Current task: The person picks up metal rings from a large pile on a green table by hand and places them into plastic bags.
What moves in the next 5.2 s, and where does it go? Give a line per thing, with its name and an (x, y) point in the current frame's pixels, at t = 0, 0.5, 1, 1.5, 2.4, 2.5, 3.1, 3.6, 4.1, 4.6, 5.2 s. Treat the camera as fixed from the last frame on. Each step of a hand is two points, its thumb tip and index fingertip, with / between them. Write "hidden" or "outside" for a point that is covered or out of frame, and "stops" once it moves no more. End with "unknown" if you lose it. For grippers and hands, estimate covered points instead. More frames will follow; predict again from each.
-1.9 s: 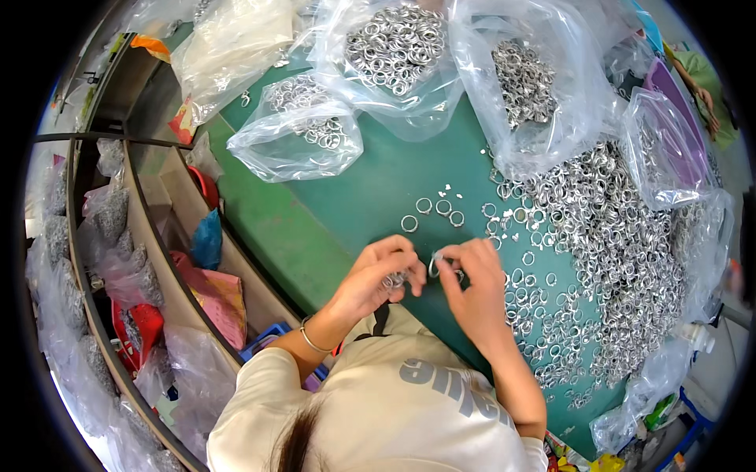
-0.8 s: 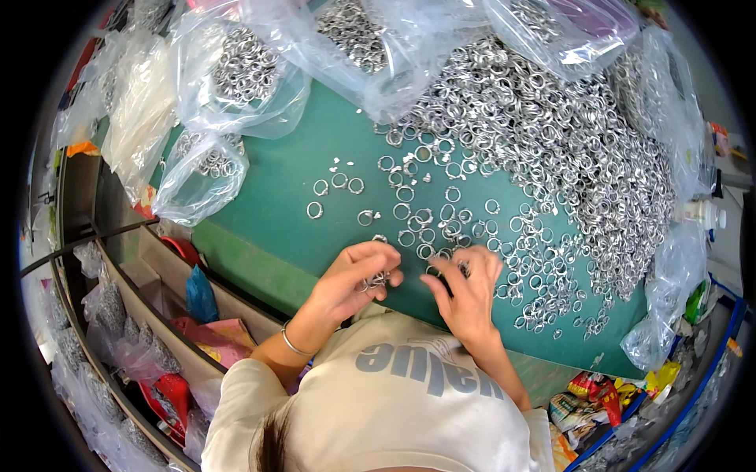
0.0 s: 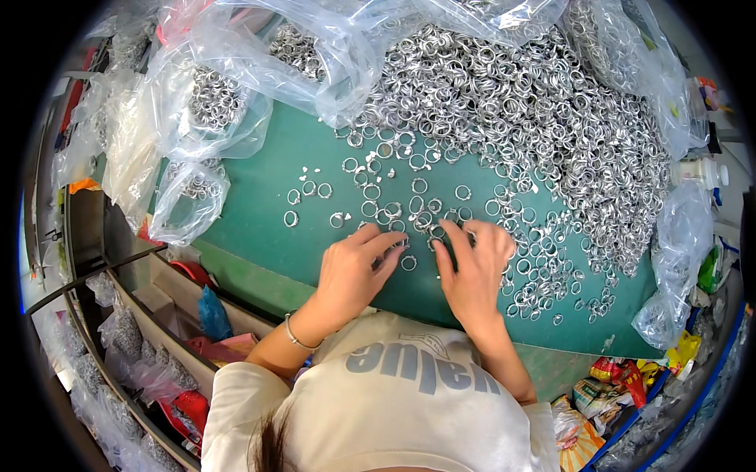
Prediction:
large handful of metal rings: (380, 260) (395, 249) (410, 238) (386, 264) (402, 278) (404, 265) hidden hidden hidden (443, 288) (465, 289)
left hand: (398, 255)/(401, 241) (418, 234)/(418, 223) (425, 233)/(422, 229) (393, 227)/(395, 257) (424, 253)/(435, 266) (436, 262)/(450, 258) (459, 282)/(464, 265) (458, 281)/(463, 265) (453, 285)/(453, 269) (436, 266)/(434, 280) (493, 264)/(497, 276)
right hand: (444, 244)/(448, 227) (442, 230)/(433, 208) (449, 222)/(446, 215) (500, 265)/(494, 250) (433, 289)/(432, 266) (470, 292)/(475, 278) (507, 302)/(518, 295) (512, 302)/(534, 287) (497, 294)/(527, 275) (507, 299)/(518, 288) (527, 294)/(532, 291)

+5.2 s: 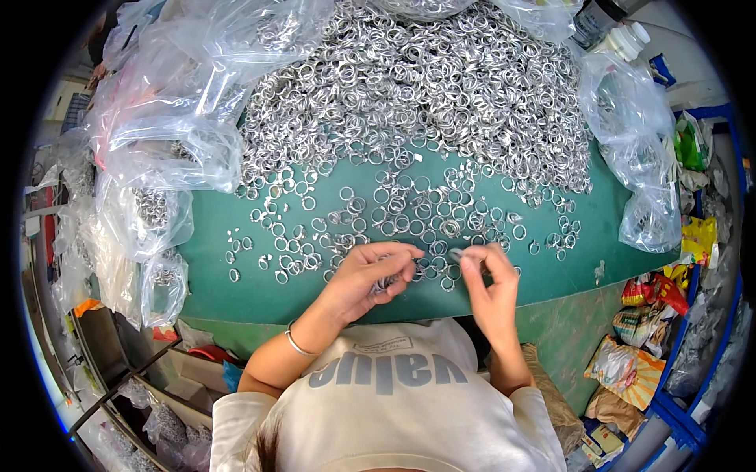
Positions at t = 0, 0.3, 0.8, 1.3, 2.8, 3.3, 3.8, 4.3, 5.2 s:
large handful of metal rings: (385, 281) (406, 284) (399, 280) hidden (392, 260) (403, 266) (413, 271) (377, 313) (374, 315)
left hand: (401, 247)/(418, 256) (414, 241)/(438, 270) (412, 245)/(427, 265) (422, 242)/(418, 229) (419, 258)/(410, 268) (417, 281)/(425, 271) (433, 277)/(441, 276) (382, 283)/(400, 312) (388, 283)/(400, 306)
right hand: (461, 262)/(465, 256) (454, 263)/(461, 244) (438, 265)/(432, 253) (470, 252)/(469, 242) (452, 280)/(461, 260) (464, 275)/(469, 260) (450, 284)/(459, 262) (426, 293)/(431, 260) (453, 245)/(456, 235)

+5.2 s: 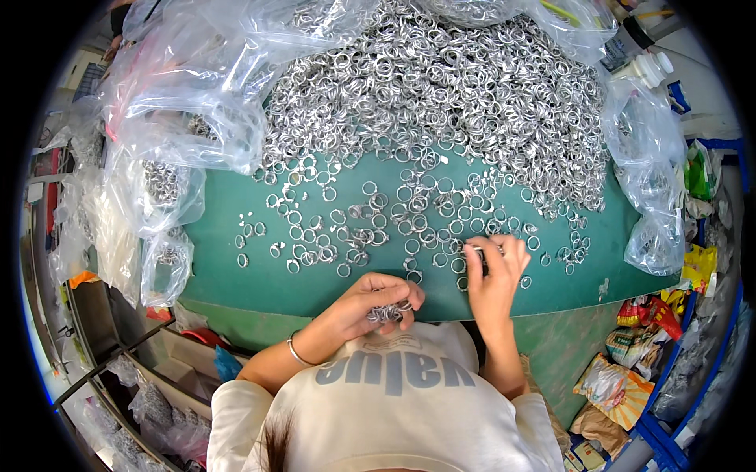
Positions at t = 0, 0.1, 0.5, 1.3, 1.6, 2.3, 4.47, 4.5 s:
large handful of metal rings: (386, 313) (387, 313) (400, 291) (414, 285) (416, 292) (420, 283) (417, 289) (417, 290)
left hand: (404, 282)/(413, 306) (407, 286)/(415, 308) (428, 289)/(432, 276) (435, 271)/(445, 281) (427, 253)/(444, 278) (435, 252)/(452, 269) (432, 255)/(437, 276) (433, 256)/(438, 275)
right hand: (468, 250)/(472, 240) (481, 247)/(486, 240) (453, 256)/(463, 245) (471, 258)/(475, 244) (478, 260)/(482, 252) (490, 258)/(476, 243) (556, 246)/(554, 246) (553, 244)/(553, 243)

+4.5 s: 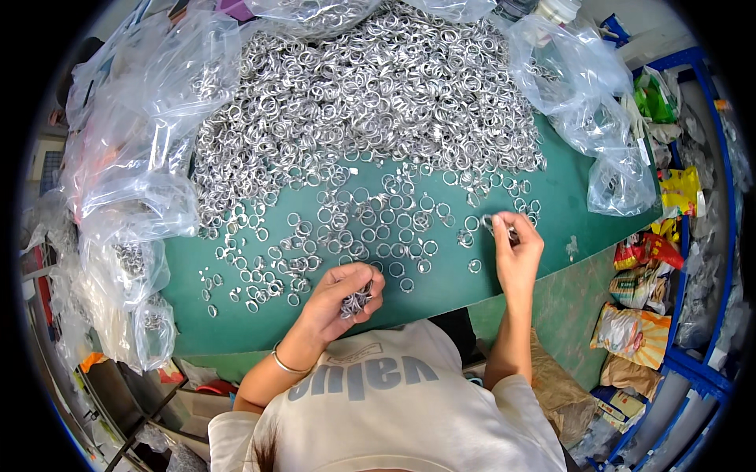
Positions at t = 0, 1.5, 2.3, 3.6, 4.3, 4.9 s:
large handful of metal rings: (356, 303) (389, 280) (388, 288) (386, 299) (439, 280) (448, 271)
small handful of metal rings: (513, 235) (450, 266) hidden hidden (523, 273) (521, 264)
left hand: (362, 268)/(374, 284) (416, 270)/(420, 258) (402, 256)/(417, 267) (405, 276)/(413, 278) (461, 253)/(466, 269) (463, 238)/(461, 265)
right hand: (497, 219)/(497, 218) (436, 265)/(434, 255) (448, 229)/(458, 213) (499, 241)/(506, 231) (502, 255)/(511, 243) (504, 244)/(510, 239)

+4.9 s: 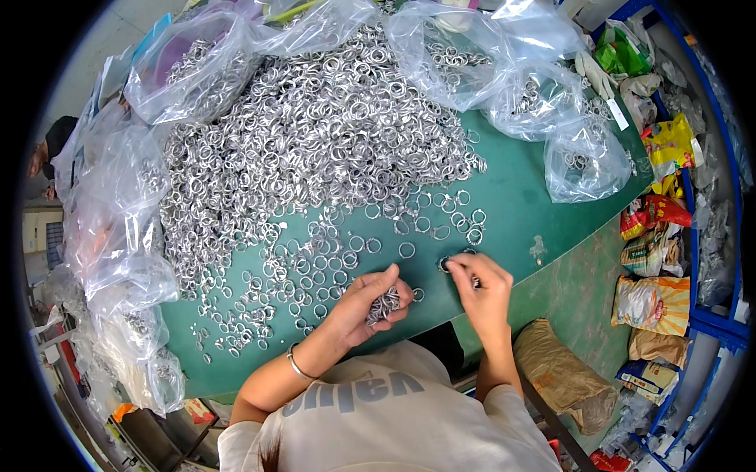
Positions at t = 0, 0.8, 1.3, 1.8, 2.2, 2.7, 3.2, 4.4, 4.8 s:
large handful of metal rings: (384, 306) (402, 296) (406, 291) (403, 295) (400, 296) (397, 296) (397, 287) (381, 287) (340, 305)
small handful of metal rings: (475, 282) (486, 257) (464, 281) (487, 230) (480, 242) (468, 258) (455, 277) (441, 262) (400, 261)
left hand: (394, 270)/(399, 298) (413, 263)/(426, 278) (415, 262)/(428, 261) (411, 268)/(422, 276) (411, 269)/(426, 271) (399, 270)/(421, 269) (398, 260)/(419, 261) (389, 274)/(396, 275) (330, 276)/(347, 283)
right hand: (452, 263)/(457, 257) (461, 242)/(474, 228) (437, 266)/(436, 254) (471, 221)/(478, 205) (453, 221)/(453, 207) (436, 203)/(441, 194) (420, 273)/(414, 259) (435, 227)/(420, 256) (417, 223)/(386, 232)

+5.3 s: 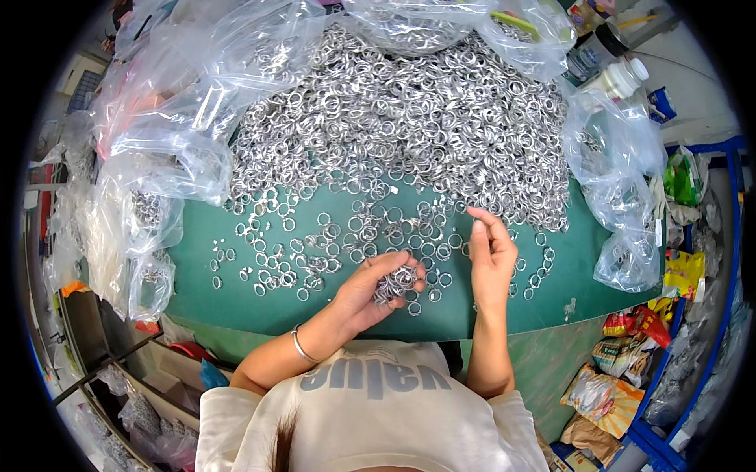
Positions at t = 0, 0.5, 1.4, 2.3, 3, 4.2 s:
large handful of metal rings: (396, 283) (385, 284) (382, 285) (386, 288) (386, 273) (378, 288)
small handful of metal rings: hidden hidden (463, 231) (479, 258) (461, 276) (447, 289)
silver metal ring: hidden hidden hidden (447, 242) (419, 258) (412, 260)
left hand: (399, 250)/(408, 265) (395, 254)/(406, 264) (395, 266)/(414, 259) (402, 269)/(415, 262) (408, 269)/(408, 260) (397, 258)/(412, 264)
right hand: (473, 223)/(466, 219) (451, 212)/(460, 218) (448, 214)/(449, 211) (451, 242)/(449, 231) (429, 258)/(430, 245) (420, 271)/(415, 267)

